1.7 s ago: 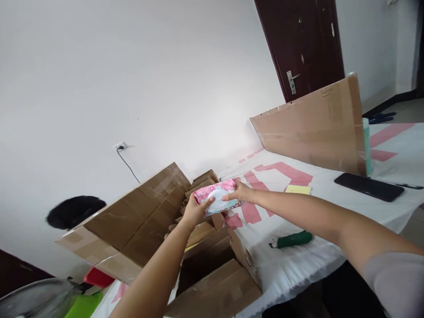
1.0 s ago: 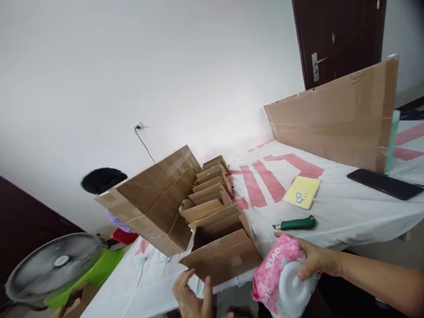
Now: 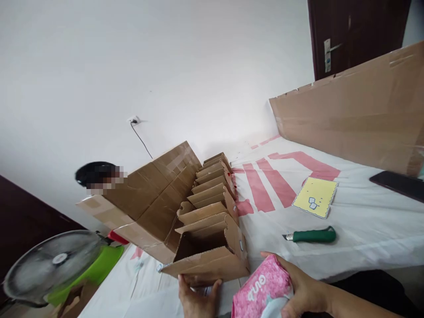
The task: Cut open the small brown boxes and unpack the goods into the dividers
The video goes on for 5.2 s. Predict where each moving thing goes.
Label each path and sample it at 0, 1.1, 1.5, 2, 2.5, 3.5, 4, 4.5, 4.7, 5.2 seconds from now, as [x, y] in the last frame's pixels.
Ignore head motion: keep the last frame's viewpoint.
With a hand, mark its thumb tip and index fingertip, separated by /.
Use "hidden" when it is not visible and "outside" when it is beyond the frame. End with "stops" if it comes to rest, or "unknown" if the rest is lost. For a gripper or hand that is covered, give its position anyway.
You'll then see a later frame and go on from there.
pink wet wipes pack: [264, 292] [264, 293] [262, 289] [238, 262] [214, 243] stops
small brown cardboard box: hidden hidden hidden [100, 247] [100, 247] [130, 310] outside [234, 304] [261, 288] [251, 279]
right hand: outside/[261, 255] outside/[261, 259] [288, 309]/[264, 249] [279, 278]/[265, 243] [276, 278]/[266, 255] [275, 281]/[269, 273] [278, 283]/[272, 276] [275, 282]/[268, 248] [283, 302]/[280, 243] [287, 292]/[280, 253]

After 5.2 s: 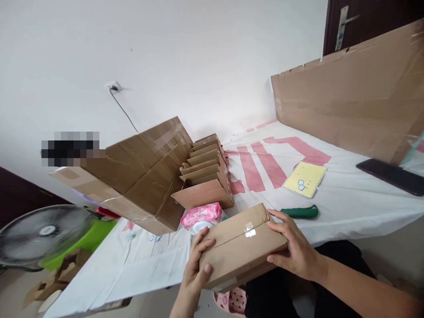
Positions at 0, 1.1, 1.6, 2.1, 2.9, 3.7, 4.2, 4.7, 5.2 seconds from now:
small brown cardboard box: [241, 246] [241, 258] [239, 255] [243, 250] [244, 251] [249, 249] [246, 247] [245, 245] [248, 249]
green utility knife: [297, 212] [219, 236] [240, 227] [261, 221] [302, 196] [321, 208] stops
left hand: [209, 260]/[213, 242] [206, 258]/[204, 229] [205, 258]/[205, 231] [205, 257]/[205, 231] [205, 254]/[205, 231] [205, 254]/[207, 232] [214, 267]/[201, 243] [209, 264]/[210, 260] [225, 274]/[233, 264]
right hand: [271, 257]/[268, 226] [227, 236]/[217, 234] [246, 227]/[246, 227] [270, 221]/[266, 221] [310, 193]/[302, 194] [291, 219]/[284, 208] [272, 243]/[268, 214] [280, 254]/[280, 256] [276, 259]/[257, 242]

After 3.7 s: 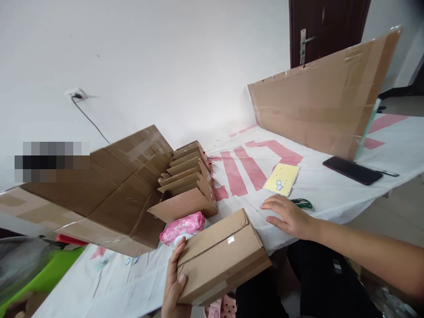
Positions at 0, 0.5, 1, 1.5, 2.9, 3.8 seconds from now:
small brown cardboard box: [222, 256] [220, 254] [218, 249] [222, 249] [217, 247] [217, 250]
blue snack bag: hidden hidden [220, 252] [220, 252] [221, 246] [198, 204]
left hand: [182, 269]/[185, 246] [193, 282]/[180, 259] [187, 280]/[188, 276] [200, 288]/[209, 275] [193, 264]/[196, 254] [163, 199]/[161, 208]
right hand: [266, 219]/[260, 210] [248, 246]/[243, 218] [255, 255]/[253, 258] [253, 261]/[234, 247] [262, 251]/[244, 247] [252, 227]/[244, 189]

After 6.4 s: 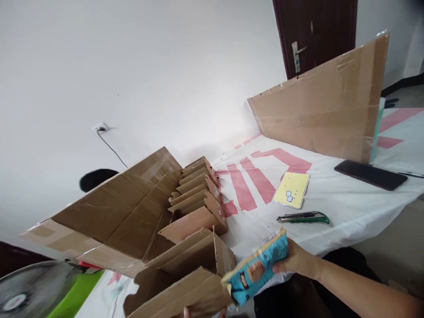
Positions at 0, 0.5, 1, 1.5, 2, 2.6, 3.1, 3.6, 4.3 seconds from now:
blue snack bag: [257, 269] [270, 269] [272, 266] [273, 266] [268, 265] [230, 261] [196, 248] [202, 238] [197, 230]
right hand: [276, 274]/[264, 258] [290, 295]/[266, 258] [287, 296]/[266, 258] [286, 298]/[266, 260] [283, 287]/[265, 257] [270, 263]/[262, 239] [271, 262]/[265, 252] [271, 264]/[266, 257] [270, 263]/[265, 256]

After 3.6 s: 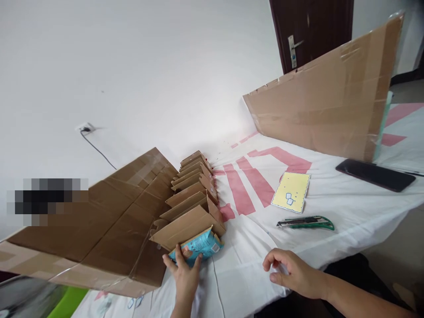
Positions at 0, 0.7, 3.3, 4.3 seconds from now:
blue snack bag: [196, 247] [191, 239] [189, 242] [189, 242]
left hand: [197, 251]/[177, 245] [194, 240]/[168, 244] [209, 255]/[208, 254] [210, 255]/[210, 256]

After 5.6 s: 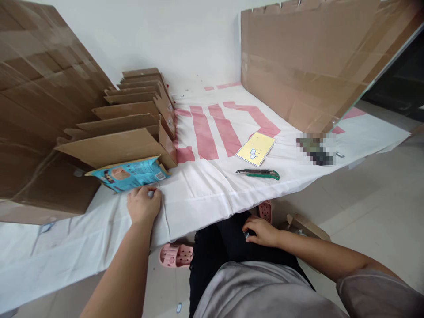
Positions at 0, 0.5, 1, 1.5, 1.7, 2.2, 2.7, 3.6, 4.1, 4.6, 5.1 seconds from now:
small sticker scrap: [247, 236] [246, 233] [247, 233] [247, 223] [258, 221] [262, 227] hidden hidden hidden hidden hidden
right hand: [247, 242]/[243, 233] [247, 236]/[241, 223] [248, 220]/[245, 219] [248, 219]/[248, 219] [255, 213]/[256, 213] [261, 230]/[261, 224] [260, 225]/[262, 220] [263, 229]/[260, 223] [262, 227]/[263, 222] [261, 229]/[261, 227] [260, 236]/[258, 227]

